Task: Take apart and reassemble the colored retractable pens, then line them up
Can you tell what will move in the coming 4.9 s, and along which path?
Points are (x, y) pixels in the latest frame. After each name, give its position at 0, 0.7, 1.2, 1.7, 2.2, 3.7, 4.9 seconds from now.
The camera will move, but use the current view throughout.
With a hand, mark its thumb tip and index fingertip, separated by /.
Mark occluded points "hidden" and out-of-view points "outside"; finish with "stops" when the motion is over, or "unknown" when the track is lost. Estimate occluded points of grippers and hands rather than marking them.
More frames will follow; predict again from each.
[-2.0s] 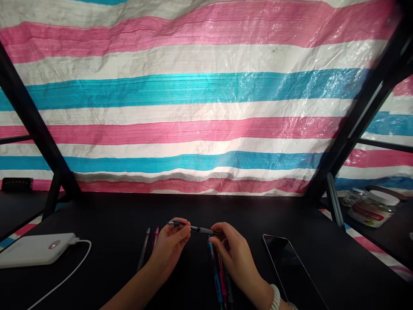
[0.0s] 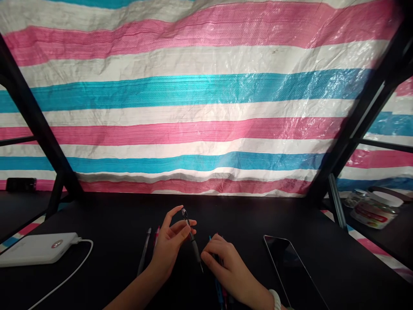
clear pen with grey grip: (192, 239) (192, 245) (189, 247) (186, 248) (183, 249) (166, 239) (166, 239)
blue retractable pen: (218, 286) (218, 286) (218, 286) (218, 286) (218, 286) (210, 289) (200, 246)
left hand: (191, 224)/(181, 206) (193, 227)/(188, 209) (191, 225)/(186, 210) (190, 224)/(185, 210) (186, 221)/(183, 209) (207, 265)/(214, 273) (193, 245)/(194, 253)
right hand: (201, 249)/(208, 269) (207, 240)/(208, 261) (208, 239)/(209, 258) (209, 238)/(209, 258) (210, 237)/(209, 256) (224, 222)/(221, 237) (215, 246)/(211, 253)

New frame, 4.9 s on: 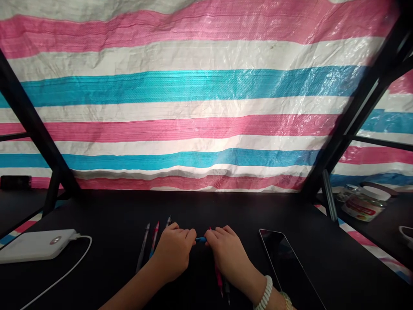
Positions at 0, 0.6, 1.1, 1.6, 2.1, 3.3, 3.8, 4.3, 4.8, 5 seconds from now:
blue retractable pen: (197, 239) (194, 241) (197, 233) (196, 229) (195, 231) (195, 228) stops
left hand: (190, 239)/(192, 247) (187, 240)/(185, 252) (193, 233)/(197, 233) (192, 229)/(196, 230) (192, 230)/(197, 228) (192, 227)/(197, 226) (190, 229)/(195, 230) (189, 227)/(197, 223) (194, 230)/(190, 218) (194, 229)/(188, 214)
right hand: (212, 240)/(208, 247) (208, 239)/(205, 243) (213, 219)/(223, 241) (210, 225)/(212, 230) (210, 225)/(214, 236) (213, 220)/(217, 236) (213, 225)/(214, 225) (210, 222)/(215, 233) (206, 231)/(205, 234) (209, 232)/(206, 231)

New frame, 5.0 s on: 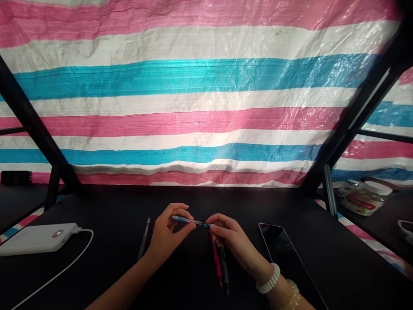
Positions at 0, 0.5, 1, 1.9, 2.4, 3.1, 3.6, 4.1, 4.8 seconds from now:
blue retractable pen: (197, 222) (196, 217) (196, 215) (209, 211) (210, 212) (205, 213) (198, 218) (197, 219) (194, 217)
left hand: (194, 223)/(189, 209) (188, 214)/(181, 202) (182, 210)/(176, 202) (181, 208)/(177, 208) (181, 206)/(181, 207) (190, 216)/(189, 216) (194, 220)/(192, 217) (194, 221)/(191, 218) (192, 219)/(189, 213)
right hand: (209, 226)/(207, 225) (212, 226)/(210, 222) (213, 226)/(207, 219) (221, 217)/(219, 216) (224, 209)/(221, 213) (232, 204)/(230, 209) (215, 217)/(216, 215) (216, 217)/(211, 214) (215, 215)/(216, 223)

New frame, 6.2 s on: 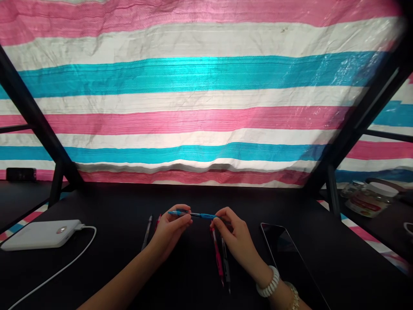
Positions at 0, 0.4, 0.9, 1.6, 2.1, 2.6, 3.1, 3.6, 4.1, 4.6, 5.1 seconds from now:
blue retractable pen: (194, 214) (194, 214) (193, 215) (193, 218) (193, 218) (193, 219) (192, 222) (192, 221) (194, 231) (193, 232) (192, 235)
left hand: (191, 215)/(188, 209) (191, 214)/(189, 208) (191, 213)/(189, 208) (192, 215)/(190, 208) (196, 219)/(190, 215) (195, 220)/(189, 215) (195, 220)/(189, 213) (194, 218)/(181, 192) (199, 225)/(193, 200) (198, 224)/(189, 206) (195, 223)/(188, 206)
right hand: (214, 217)/(215, 223) (213, 218)/(214, 221) (212, 220)/(212, 224) (210, 225)/(209, 224) (213, 221)/(213, 222) (213, 224)/(212, 233) (209, 228)/(216, 245) (198, 247)/(210, 260) (194, 262)/(204, 263) (194, 263)/(205, 264) (196, 258)/(203, 262)

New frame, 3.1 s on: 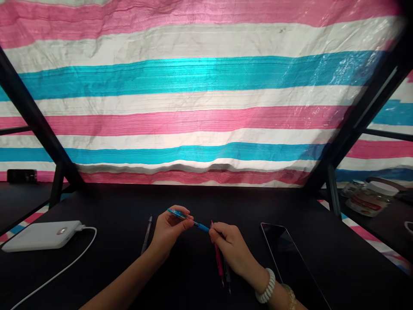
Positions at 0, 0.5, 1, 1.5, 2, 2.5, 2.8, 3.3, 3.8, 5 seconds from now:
blue retractable pen: (192, 222) (192, 221) (194, 231) (192, 232) (192, 235) (190, 234) (190, 234) (183, 226) (174, 226) (175, 217)
pink retractable pen: (218, 257) (218, 257) (218, 257) (218, 257) (218, 257) (218, 257) (218, 257) hidden hidden (207, 241)
left hand: (195, 221)/(189, 213) (194, 218)/(181, 192) (199, 225)/(193, 200) (198, 224)/(189, 206) (195, 224)/(188, 206) (194, 221)/(187, 204) (194, 221)/(187, 204) (185, 212)/(178, 197) (178, 213)/(179, 197) (194, 235)/(209, 238)
right hand: (209, 228)/(216, 245) (198, 247)/(210, 260) (194, 263)/(205, 264) (194, 263)/(205, 264) (196, 259)/(204, 262) (197, 255)/(202, 260) (197, 255)/(202, 260) (197, 253)/(200, 259) (202, 241)/(204, 251) (216, 216)/(212, 224)

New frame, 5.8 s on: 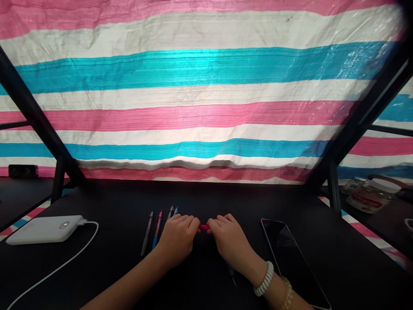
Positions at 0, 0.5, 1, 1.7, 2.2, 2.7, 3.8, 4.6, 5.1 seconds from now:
pink retractable pen: (201, 226) (199, 224) (202, 226) (200, 225) (199, 218) (198, 216) (197, 212) (195, 212) (196, 209)
left hand: (194, 227)/(197, 233) (192, 223)/(196, 229) (203, 228)/(204, 226) (194, 224)/(199, 231) (198, 220)/(200, 216) (195, 216)/(200, 211) (193, 211)/(184, 201) (182, 200)/(177, 197) (175, 198)/(173, 194)
right hand: (214, 227)/(210, 235) (208, 224)/(206, 226) (212, 211)/(224, 234) (210, 221)/(218, 232) (212, 213)/(216, 223) (212, 213)/(215, 224) (214, 213)/(216, 215) (211, 221)/(213, 220) (216, 216)/(217, 216)

